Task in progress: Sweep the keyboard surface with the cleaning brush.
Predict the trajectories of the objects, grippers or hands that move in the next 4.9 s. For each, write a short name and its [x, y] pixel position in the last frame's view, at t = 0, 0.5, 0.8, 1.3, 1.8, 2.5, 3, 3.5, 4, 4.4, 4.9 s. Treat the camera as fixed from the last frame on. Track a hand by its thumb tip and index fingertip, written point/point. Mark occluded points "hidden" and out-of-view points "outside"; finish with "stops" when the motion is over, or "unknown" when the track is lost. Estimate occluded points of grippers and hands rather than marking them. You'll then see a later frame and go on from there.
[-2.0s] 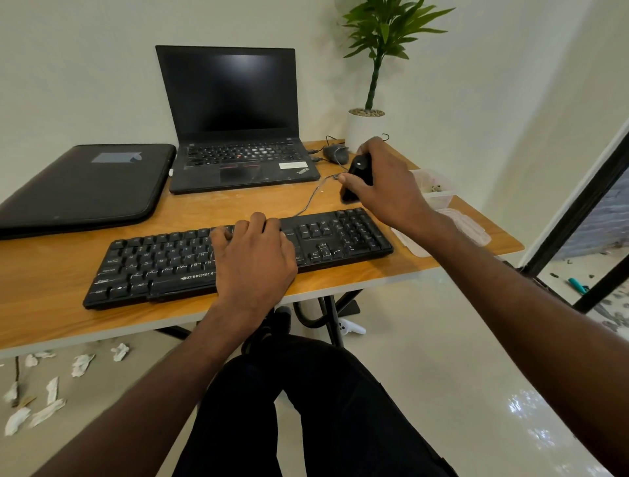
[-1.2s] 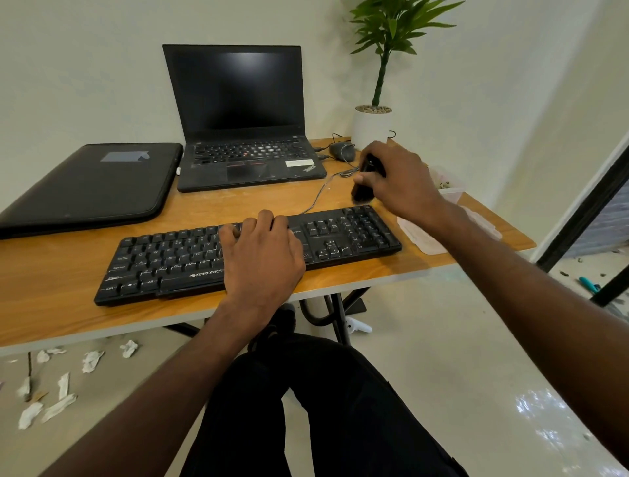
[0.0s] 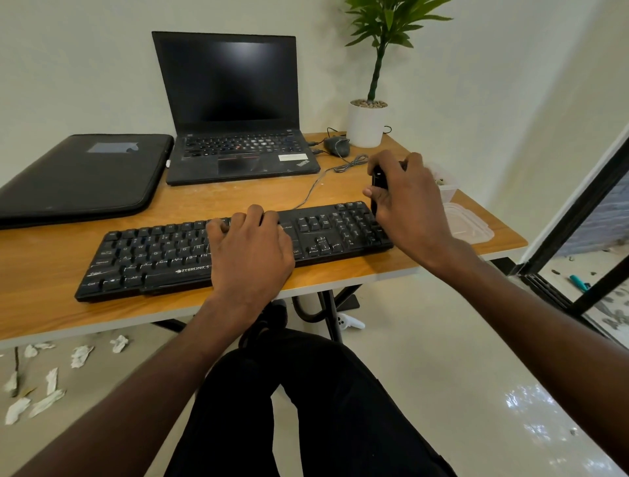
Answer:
black cleaning brush: [379, 189] [379, 188] [372, 202] [377, 202] [336, 198] [325, 205] [325, 228] [342, 209] [309, 199] [319, 200] [302, 193]
right hand: [367, 189]/[371, 167] [364, 180]/[368, 162] [356, 191]/[356, 180] [359, 200]/[358, 188] [324, 194]/[324, 173] [315, 206]/[308, 192] [323, 233]/[313, 224] [332, 201]/[327, 185] [302, 203]/[293, 182] [309, 197]/[301, 177] [297, 188]/[288, 166]

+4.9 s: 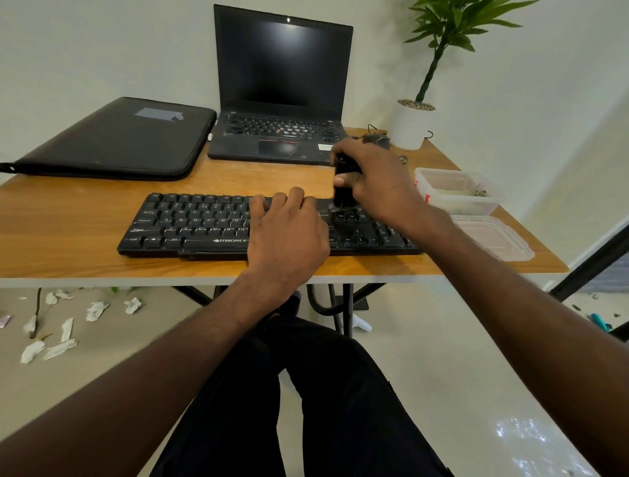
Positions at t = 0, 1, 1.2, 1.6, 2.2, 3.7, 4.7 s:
black cleaning brush: [345, 183] [349, 172] [300, 164] [179, 162] [131, 181] [160, 184] [231, 184]
left hand: [313, 217]/[303, 211] [268, 165]/[262, 165] [180, 189]/[176, 174] [160, 265]/[151, 175] [165, 255]/[147, 176] [162, 252]/[164, 192] [190, 184]/[192, 181]
right hand: [341, 177]/[336, 153] [347, 145]/[346, 132] [290, 151]/[304, 131] [166, 163]/[170, 113] [134, 188]/[100, 136] [166, 191]/[127, 149] [228, 186]/[199, 140]

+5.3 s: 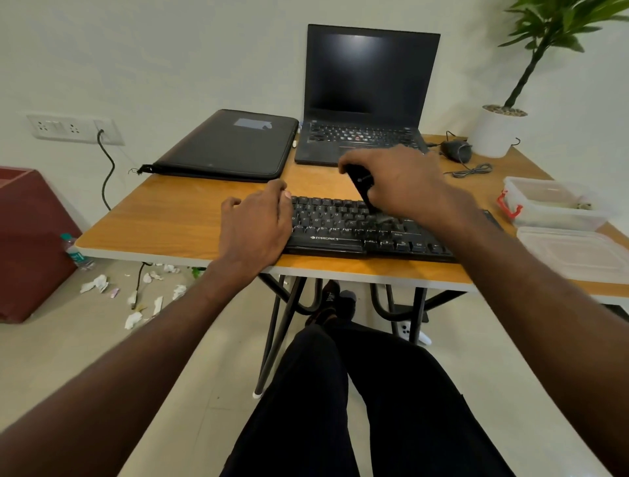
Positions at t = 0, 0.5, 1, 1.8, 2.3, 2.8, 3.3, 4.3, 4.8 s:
black cleaning brush: [368, 192] [382, 191] [411, 194] [489, 201] [511, 216] [504, 217] [374, 205] [246, 191] [261, 196]
left hand: [284, 190]/[284, 189] [287, 192]/[285, 188] [286, 193]/[284, 191] [288, 194]/[284, 190] [290, 195]/[284, 191] [290, 197]/[287, 187] [290, 186]/[286, 180] [262, 258]/[256, 176] [264, 257]/[256, 181]
right hand: [362, 188]/[338, 155] [382, 195]/[358, 157] [415, 200]/[394, 167] [477, 207]/[483, 170] [506, 220]/[499, 171] [497, 228]/[495, 175] [364, 203]/[376, 150] [249, 195]/[231, 144] [266, 198]/[236, 157]

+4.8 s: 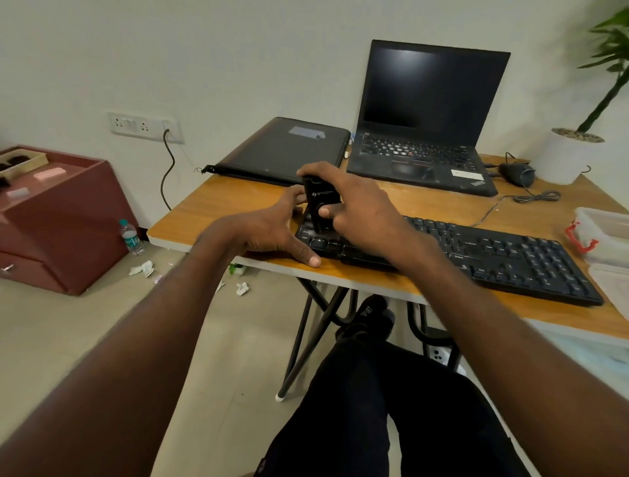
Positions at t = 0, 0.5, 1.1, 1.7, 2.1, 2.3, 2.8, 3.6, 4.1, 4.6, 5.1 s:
black cleaning brush: [321, 205] [310, 195] [304, 200] [351, 193] [362, 202] [349, 217] [400, 215] [359, 213] [384, 218] [400, 211] [441, 214]
left hand: [316, 265]/[313, 189] [318, 265]/[314, 192] [317, 265]/[310, 189] [329, 256]/[326, 197] [329, 258]/[329, 203] [329, 257]/[329, 205] [331, 260]/[329, 205] [350, 260]/[332, 187] [357, 263]/[337, 191] [370, 225]/[342, 185] [364, 211]/[341, 196]
right hand: [325, 207]/[303, 166] [311, 195]/[289, 151] [302, 202]/[295, 160] [346, 205]/[338, 156] [358, 209]/[340, 161] [362, 220]/[336, 178] [400, 212]/[379, 171] [356, 215]/[347, 164] [380, 212]/[360, 168] [396, 207]/[399, 161] [431, 218]/[425, 165]

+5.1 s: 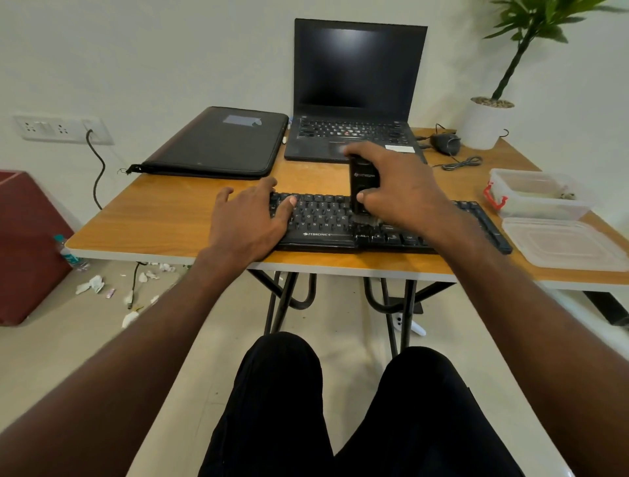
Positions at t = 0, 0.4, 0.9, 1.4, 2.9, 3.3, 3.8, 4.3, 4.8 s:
black cleaning brush: [364, 189] [373, 203] [388, 192] [380, 194] [479, 205] [501, 203] [522, 205] [509, 204] [454, 191]
left hand: [294, 194]/[274, 182] [310, 195]/[296, 196] [305, 196]/[298, 205] [303, 195]/[298, 206] [351, 220]/[343, 212] [350, 222]/[340, 212] [353, 222]/[341, 213] [355, 221]/[345, 213] [344, 217]/[322, 186]
right hand: [356, 194]/[343, 143] [378, 204]/[349, 169] [389, 192]/[368, 151] [388, 199]/[367, 161] [461, 198]/[460, 182] [484, 195]/[485, 180] [501, 188]/[503, 172] [497, 191]/[498, 180] [442, 171]/[448, 159]

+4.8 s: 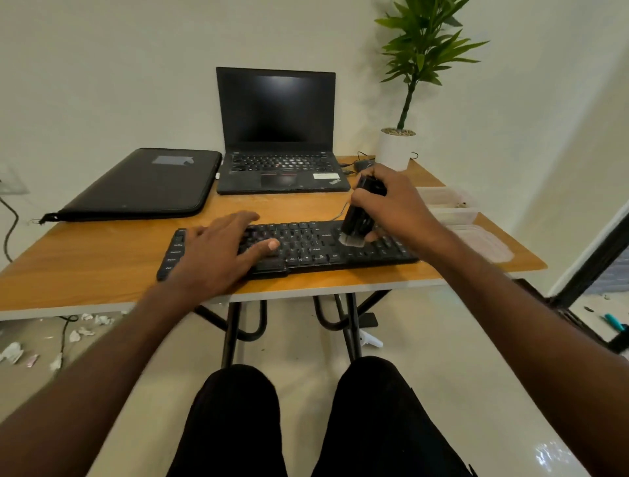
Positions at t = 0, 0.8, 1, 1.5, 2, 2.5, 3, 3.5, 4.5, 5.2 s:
black cleaning brush: [362, 210] [170, 226] [154, 233] [165, 225] [176, 195] [161, 216] [175, 234] [164, 238] [176, 237] [177, 230]
left hand: [268, 243]/[250, 216] [185, 294]/[184, 216] [184, 293]/[179, 216] [177, 294]/[169, 212] [178, 294]/[166, 215] [181, 291]/[174, 213] [180, 292]/[176, 218] [181, 291]/[183, 225] stops
right hand: [348, 194]/[352, 184] [158, 238]/[146, 184] [145, 242]/[133, 192] [162, 237]/[140, 185] [174, 212]/[156, 164] [160, 222]/[132, 182] [175, 237]/[137, 199] [176, 250]/[126, 217] [180, 237]/[135, 203] [183, 237]/[139, 205]

